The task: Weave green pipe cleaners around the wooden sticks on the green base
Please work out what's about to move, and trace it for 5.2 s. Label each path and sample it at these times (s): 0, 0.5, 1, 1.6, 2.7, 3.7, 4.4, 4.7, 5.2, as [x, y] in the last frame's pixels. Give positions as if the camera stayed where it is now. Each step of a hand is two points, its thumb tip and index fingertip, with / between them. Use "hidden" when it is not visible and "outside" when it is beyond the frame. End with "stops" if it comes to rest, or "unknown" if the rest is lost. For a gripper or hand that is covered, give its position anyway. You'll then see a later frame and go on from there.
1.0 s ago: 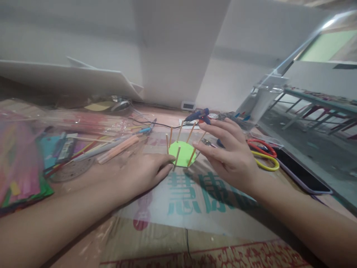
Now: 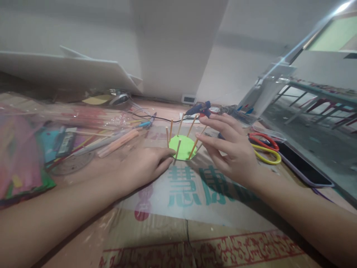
green round base with wooden sticks: [182, 147] [183, 147] [183, 147] [182, 148] [182, 149] [177, 151] [175, 151] [173, 151] [177, 151]
left hand: [170, 160]/[176, 155] [171, 160]/[174, 157] [174, 158]/[175, 153] [175, 157]/[177, 158] [169, 151]/[169, 152] [165, 144]/[165, 147] [164, 145]/[167, 147] [152, 137]/[154, 129] [171, 161]/[174, 142]
right hand: [208, 145]/[195, 140] [219, 126]/[221, 126] [214, 128]/[207, 125] [209, 130]/[200, 126] [207, 131]/[197, 130] [217, 128]/[216, 130] [201, 152]/[186, 148] [205, 148]/[189, 136] [197, 156]/[190, 148]

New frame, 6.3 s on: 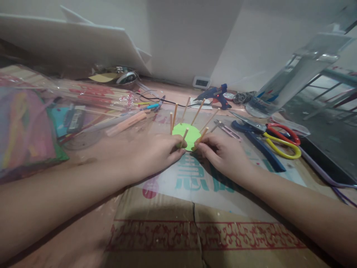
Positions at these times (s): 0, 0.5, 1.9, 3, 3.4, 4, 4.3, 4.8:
right hand: [198, 145]/[195, 148] [199, 144]/[198, 151] [196, 146]/[195, 143] [215, 135]/[203, 121] [203, 148]/[201, 142] [196, 147]/[196, 145] [197, 147]/[197, 148] [197, 148]/[195, 149]

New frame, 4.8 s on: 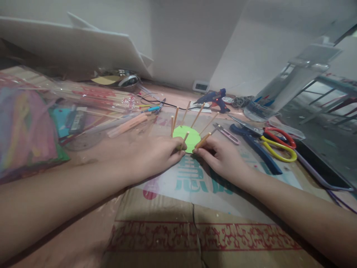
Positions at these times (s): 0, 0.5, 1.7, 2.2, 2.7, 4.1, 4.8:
right hand: [197, 150]/[195, 151] [196, 150]/[196, 151] [225, 134]/[214, 120] [214, 148]/[203, 131] [216, 148]/[202, 131] [198, 149]/[194, 146] [196, 150]/[195, 153]

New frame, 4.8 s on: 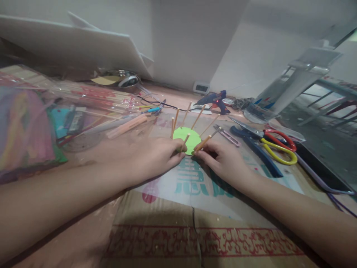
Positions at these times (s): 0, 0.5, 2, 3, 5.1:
right hand: [197, 152]/[195, 155] [197, 152]/[195, 154] [197, 151]/[195, 154] [198, 151]/[194, 147] unknown

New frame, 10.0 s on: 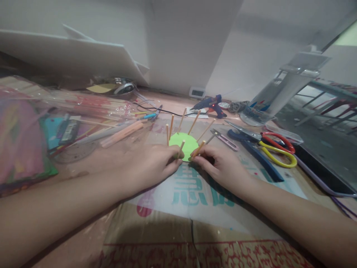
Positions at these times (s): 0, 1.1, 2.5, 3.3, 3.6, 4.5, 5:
right hand: [194, 157]/[191, 160] [205, 155]/[199, 138] [202, 158]/[197, 131] [195, 158]/[191, 157] [194, 158]/[192, 160] [194, 158]/[190, 157] [203, 158]/[201, 132]

